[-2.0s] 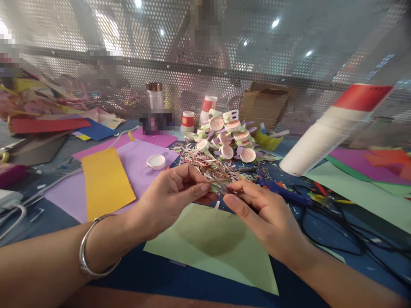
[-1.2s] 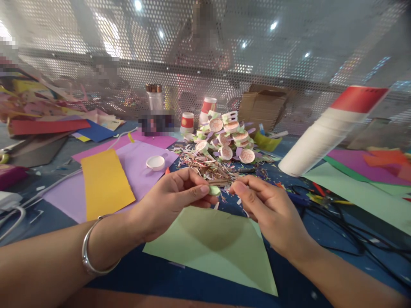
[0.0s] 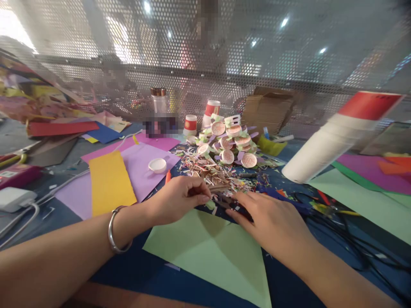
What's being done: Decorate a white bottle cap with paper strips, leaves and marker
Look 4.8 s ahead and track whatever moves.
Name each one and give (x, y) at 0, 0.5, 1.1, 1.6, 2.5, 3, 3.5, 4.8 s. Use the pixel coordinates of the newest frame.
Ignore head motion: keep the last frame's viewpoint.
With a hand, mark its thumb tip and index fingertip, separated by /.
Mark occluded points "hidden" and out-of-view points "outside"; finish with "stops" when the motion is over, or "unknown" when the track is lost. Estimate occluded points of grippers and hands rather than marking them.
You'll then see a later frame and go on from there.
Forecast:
left hand: (211, 198)/(209, 202) (217, 199)/(209, 198) (212, 191)/(201, 197) (214, 208)/(202, 200) (200, 217)/(209, 203) (200, 217)/(208, 204) (202, 215)/(208, 205) (197, 209)/(195, 199)
right hand: (231, 208)/(234, 202) (222, 213)/(210, 206) (224, 213)/(214, 209) (217, 214)/(210, 214) (219, 216)/(215, 218) (217, 212)/(217, 215) (216, 210)/(212, 201) (208, 206)/(205, 206)

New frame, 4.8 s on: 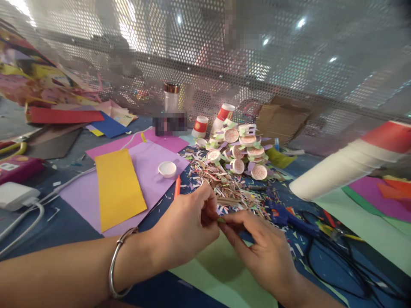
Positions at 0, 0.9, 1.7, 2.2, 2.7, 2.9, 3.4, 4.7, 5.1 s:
small green paper leaves: (221, 220) (227, 220) (234, 228) (234, 217) (233, 219) (231, 218) (233, 219) (228, 216) (230, 216)
left hand: (213, 226)/(212, 216) (219, 225)/(213, 233) (223, 230)/(216, 241) (232, 222)/(233, 234) (234, 225)/(234, 232) (234, 225)/(232, 228) (235, 227)/(228, 226) (233, 225)/(230, 213) (233, 225)/(230, 211)
right hand: (224, 223)/(222, 222) (229, 225)/(227, 231) (237, 229)/(233, 235) (241, 223)/(237, 224) (239, 224)/(232, 212) (240, 225)/(231, 212) (239, 229)/(230, 213) (235, 225)/(229, 212) (236, 225)/(231, 213)

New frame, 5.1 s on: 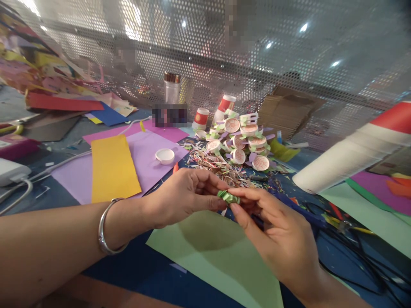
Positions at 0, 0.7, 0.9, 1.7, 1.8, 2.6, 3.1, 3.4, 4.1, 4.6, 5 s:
left hand: (231, 205)/(229, 192) (230, 206)/(230, 198) (232, 209)/(235, 199) (227, 194)/(232, 198) (228, 194)/(232, 198) (229, 194)/(229, 199) (228, 192)/(232, 201) (225, 206)/(234, 197) (224, 205)/(231, 197) (226, 207)/(232, 198) (232, 214)/(229, 197)
right hand: (235, 206)/(230, 194) (232, 205)/(228, 196) (231, 206)/(228, 198) (231, 207)/(227, 198) (231, 207)/(227, 198) (231, 207)/(226, 196) (230, 207)/(226, 197) (231, 207)/(227, 197) (225, 211)/(225, 197) (230, 207)/(225, 196) (232, 208)/(225, 197)

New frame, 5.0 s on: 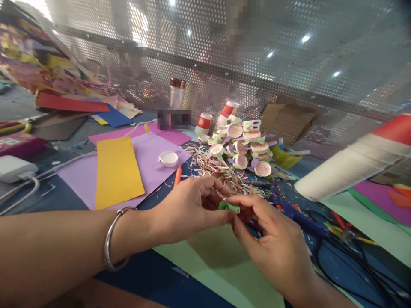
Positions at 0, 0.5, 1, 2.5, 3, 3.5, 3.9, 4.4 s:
small green paper leaves: (229, 207) (226, 201) (221, 200) (221, 209) stops
white cap with purple paper strips: (168, 159) (168, 159) (168, 159) (171, 157) (220, 174) (224, 190) (211, 175) (207, 170)
blue hot glue gun: (299, 216) (299, 216) (299, 216) (299, 216) (299, 216) (299, 216) (293, 212) (300, 208)
left hand: (236, 219)/(232, 202) (217, 199)/(222, 197) (216, 197)/(221, 199) (172, 164)/(174, 154) (219, 185)/(228, 148) (229, 189)/(216, 192) (217, 169)/(213, 177) (205, 167)/(207, 143)
right hand: (235, 213)/(229, 202) (235, 209)/(231, 199) (248, 205)/(245, 200) (246, 207)/(243, 212) (246, 202)/(242, 196) (245, 206)/(237, 201) (301, 210)/(288, 200) (298, 212)/(290, 203)

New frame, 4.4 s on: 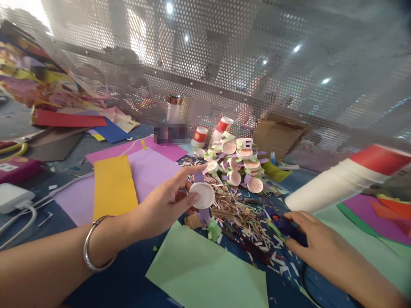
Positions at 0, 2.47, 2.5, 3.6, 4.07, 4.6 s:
white cap with purple paper strips: (202, 196) (207, 211) (207, 211) (203, 200) (205, 204) (205, 206)
blue hot glue gun: (289, 228) hidden hidden (293, 231) (287, 237) (287, 239)
left hand: (199, 195)/(202, 168) (196, 212)/(202, 214) (196, 212)/(202, 214) (207, 204)/(198, 199) (213, 209)/(201, 202) (213, 211)/(202, 204)

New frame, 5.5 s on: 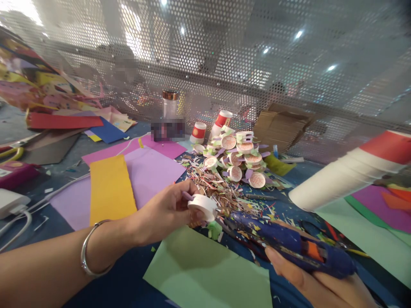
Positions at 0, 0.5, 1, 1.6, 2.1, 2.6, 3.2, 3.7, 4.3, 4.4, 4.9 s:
small green paper leaves: (215, 229) (215, 229) (215, 229) (215, 229) (215, 229) (212, 226) (208, 226) (207, 228) (204, 226) (205, 227) (210, 226)
white cap with purple paper strips: (203, 207) (202, 204) (202, 197) (194, 194) (194, 193) (191, 191) (192, 196) (192, 196) (190, 197) (190, 203) (193, 219)
blue hot glue gun: (292, 241) (292, 238) (304, 217) (297, 215) (280, 220) (285, 229) stops
left hand: (211, 214)/(200, 205) (211, 209)/(200, 201) (204, 201)/(200, 198) (191, 191)/(192, 195) (190, 190)/(192, 190) (188, 187)/(190, 189) (189, 191)/(188, 194) (190, 192)/(190, 193) (188, 194)/(192, 196) (191, 196)/(193, 199) (196, 213)/(203, 208)
right hand: (277, 265)/(264, 243) (271, 254)/(263, 236) (278, 224)/(286, 247) (291, 217)/(292, 215) (282, 224)/(280, 214) (212, 235)/(213, 238) (214, 231)/(211, 234) (212, 231)/(202, 229) (213, 227)/(208, 231) (216, 226)/(214, 231) (215, 234)/(218, 215)

